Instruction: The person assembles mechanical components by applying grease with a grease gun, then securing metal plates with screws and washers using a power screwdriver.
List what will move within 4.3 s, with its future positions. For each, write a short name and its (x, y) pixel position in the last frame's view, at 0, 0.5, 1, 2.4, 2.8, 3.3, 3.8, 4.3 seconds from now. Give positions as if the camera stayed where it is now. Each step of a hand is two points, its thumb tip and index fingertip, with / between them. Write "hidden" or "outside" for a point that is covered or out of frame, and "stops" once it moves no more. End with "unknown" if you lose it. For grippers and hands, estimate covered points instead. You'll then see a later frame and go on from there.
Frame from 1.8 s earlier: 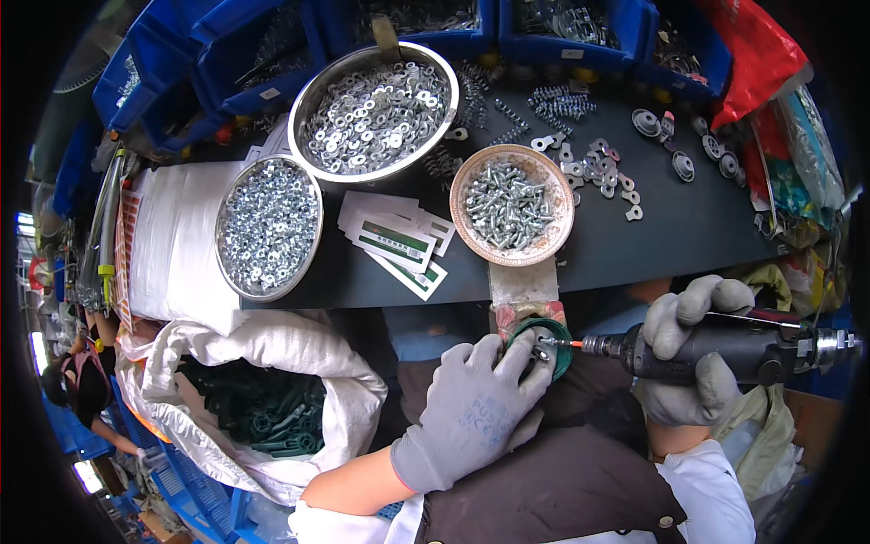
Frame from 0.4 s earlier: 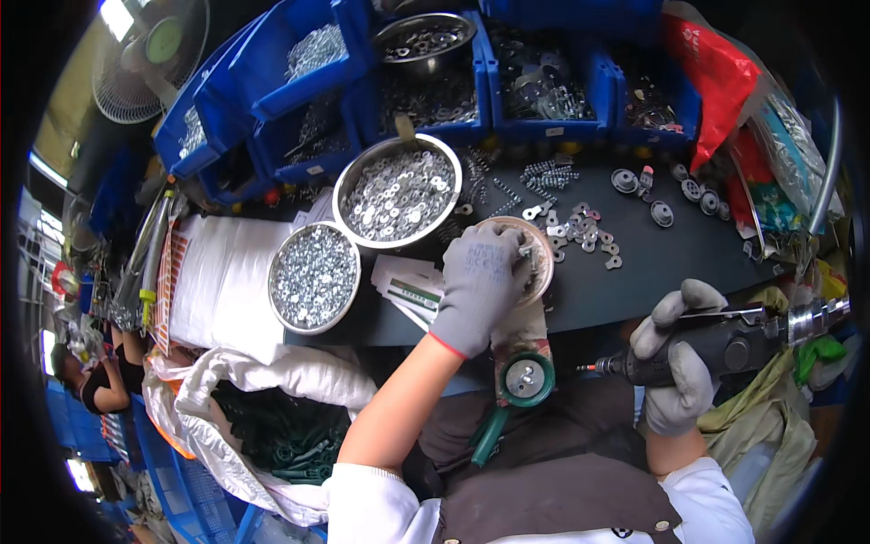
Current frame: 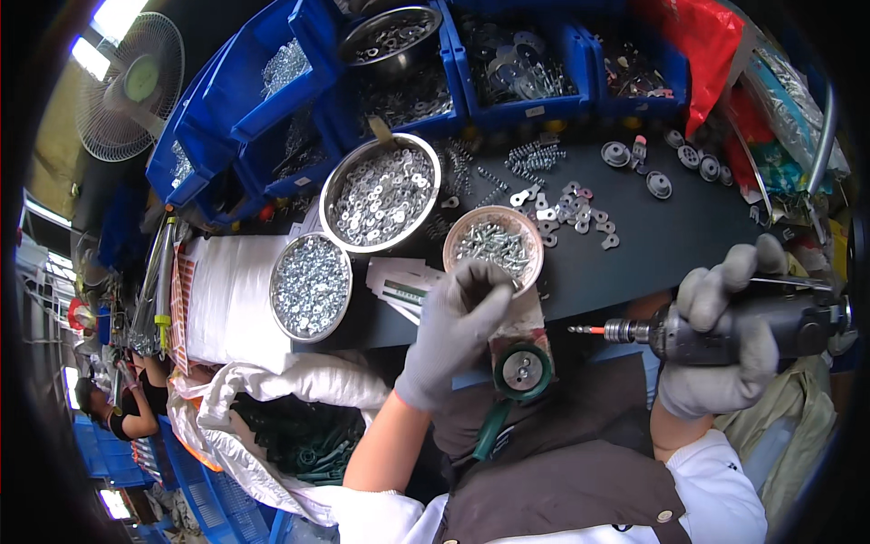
black power screwdriver: (734, 330) (707, 353) (707, 374) (596, 403) (703, 348) (761, 253) stops
round grey plunger disc: (614, 154) (614, 154) (614, 154) (614, 154) (614, 154) (614, 154) (616, 153) (658, 238)
left hand: (502, 286)/(502, 278) (509, 358)/(521, 342) (513, 371)/(522, 353) (513, 448)/(494, 448) (477, 415)/(465, 417) (405, 220)/(397, 217) (439, 255)/(438, 246) (529, 371)/(518, 353)
right hand: (749, 332)/(755, 220) (737, 367)/(734, 219) (720, 410)/(741, 262) (507, 423)/(513, 341) (671, 366)/(680, 281) (736, 280)/(750, 271) (616, 161)/(618, 129) (652, 242)/(654, 210)

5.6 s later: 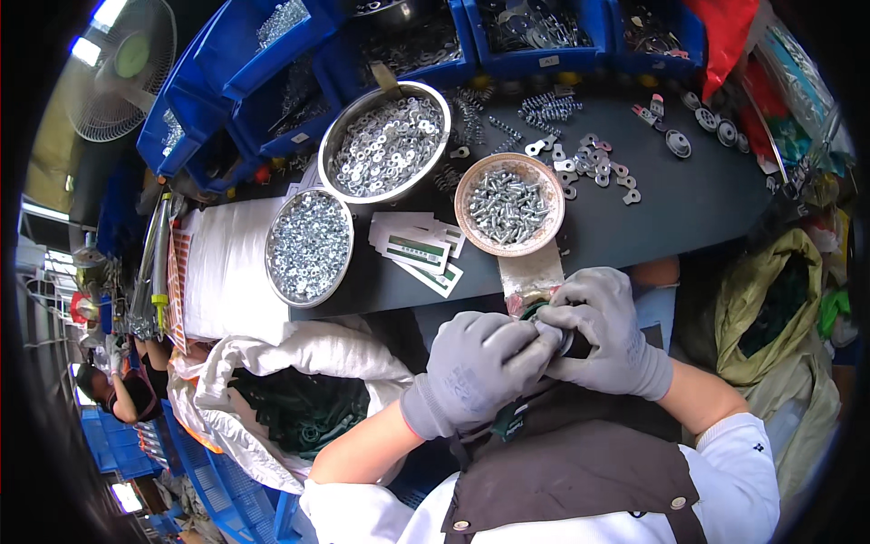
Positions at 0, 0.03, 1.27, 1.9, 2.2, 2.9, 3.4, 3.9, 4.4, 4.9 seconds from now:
green caulking gun handle: (538, 347) (539, 348) (535, 355) (538, 343) (547, 343) (547, 343) (547, 343) (560, 330) (548, 336) (541, 493)
round grey plunger disc: (552, 336) (556, 338) (554, 347) (702, 318) (664, 321) (442, 223) (442, 223) (645, 187) hidden hidden
translucent plastic barrel tube: hidden hidden hidden hidden hidden hidden hidden hidden (659, 125) (808, 314)
left hand: (536, 359)/(549, 338) (534, 360)/(549, 340) (476, 269)/(473, 253) (447, 261)/(440, 242) (445, 294)/(440, 273) (515, 279)/(519, 254) (470, 305)/(467, 280) (571, 318)/(537, 264) (580, 324)/(549, 263) (580, 454)/(631, 366)
right hand: (550, 355)/(550, 314) (552, 352)/(550, 312) (589, 356)/(570, 302) (535, 361)/(532, 301) (647, 395)/(650, 401) (786, 371)/(802, 362) (735, 478)/(751, 476) unknown

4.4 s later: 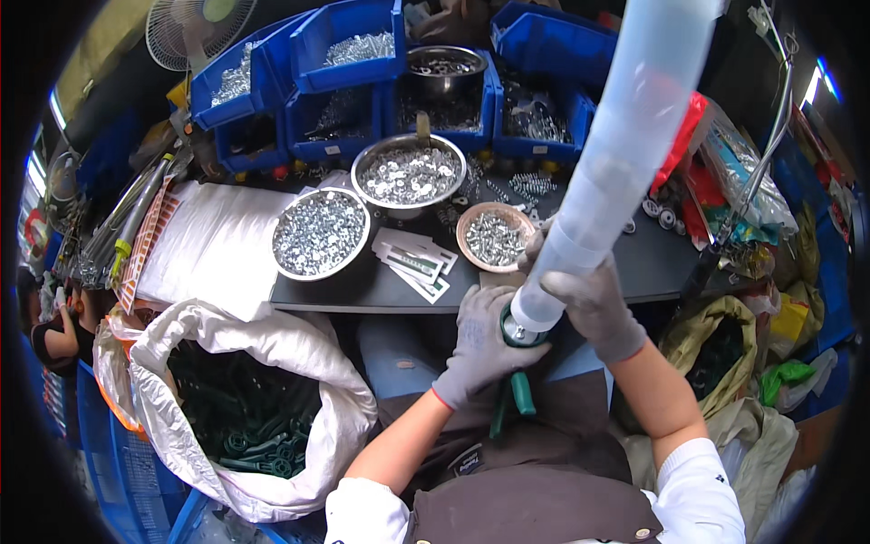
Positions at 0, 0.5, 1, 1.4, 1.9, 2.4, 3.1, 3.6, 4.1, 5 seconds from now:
green caulking gun handle: (521, 340) (542, 414) (485, 389) (452, 372) (413, 401) (367, 382) (345, 371) (345, 402) (395, 405) (542, 385)
translucent plastic barrel tube: (612, 170) (710, 280) (566, 255) (490, 309) (515, 410) (530, 353) (517, 341) (534, 393) (536, 218) (373, 345)
green end cap: hidden hidden hidden hidden (688, 402) (647, 317) (643, 295) (696, 378) (563, 378) (216, 295)
left hand: (541, 348)/(520, 294) (558, 433)/(595, 350) (462, 331)/(439, 276) (411, 358)/(401, 304) (414, 422)/(417, 363) (378, 393)/(375, 344) (362, 385)/(351, 336) (378, 414)/(379, 360) (409, 356)/(381, 307) (372, 343)/(393, 321)
right hand: (548, 281)/(546, 225) (716, 367)/(661, 288) (691, 316)/(690, 315) (670, 389)/(675, 390) (735, 385)/(732, 327) (669, 318)/(659, 304) (658, 320)/(660, 283) (690, 338)/(676, 329) (680, 300)/(646, 284) (581, 359)/(553, 364)

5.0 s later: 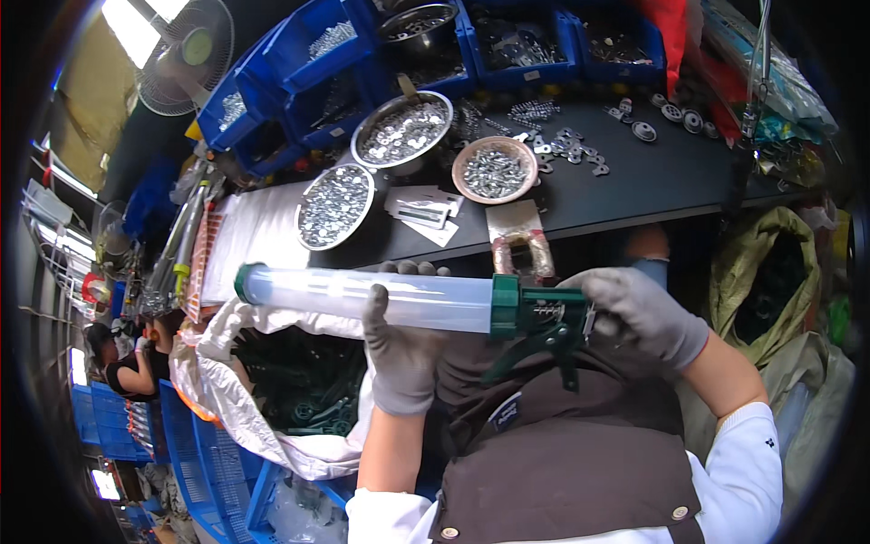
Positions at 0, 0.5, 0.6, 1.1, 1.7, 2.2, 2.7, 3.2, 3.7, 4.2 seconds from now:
green caulking gun handle: (537, 320) (637, 308) stops
translucent plastic barrel tube: (381, 298) (511, 339) stops
green end cap: (247, 283) (415, 359) stops
green and white label sticker: (420, 212) (420, 212) (420, 212) (431, 213) (418, 201) (427, 246) (458, 295) (496, 322) (524, 341) (526, 343)
white label backing paper: hidden hidden hidden hidden (422, 201) (431, 247) (458, 296) (412, 306) hidden hidden
left hand: (366, 294)/(390, 272) (544, 333)/(551, 332) (495, 303)/(492, 292) (446, 264)/(424, 246) (447, 252)/(430, 232) (456, 275)/(463, 271) (490, 323)/(489, 310) (395, 326)/(383, 312) (506, 391)/(506, 357) (509, 386)/(511, 350)
right hand: (591, 288)/(566, 296) (659, 268)/(666, 260) (617, 244)/(619, 221) (443, 224)/(450, 197) (429, 196)/(434, 200) (476, 266)/(453, 233) (501, 310)/(488, 299) (573, 329)/(559, 325) (556, 380)/(545, 342) (558, 377)/(543, 351)

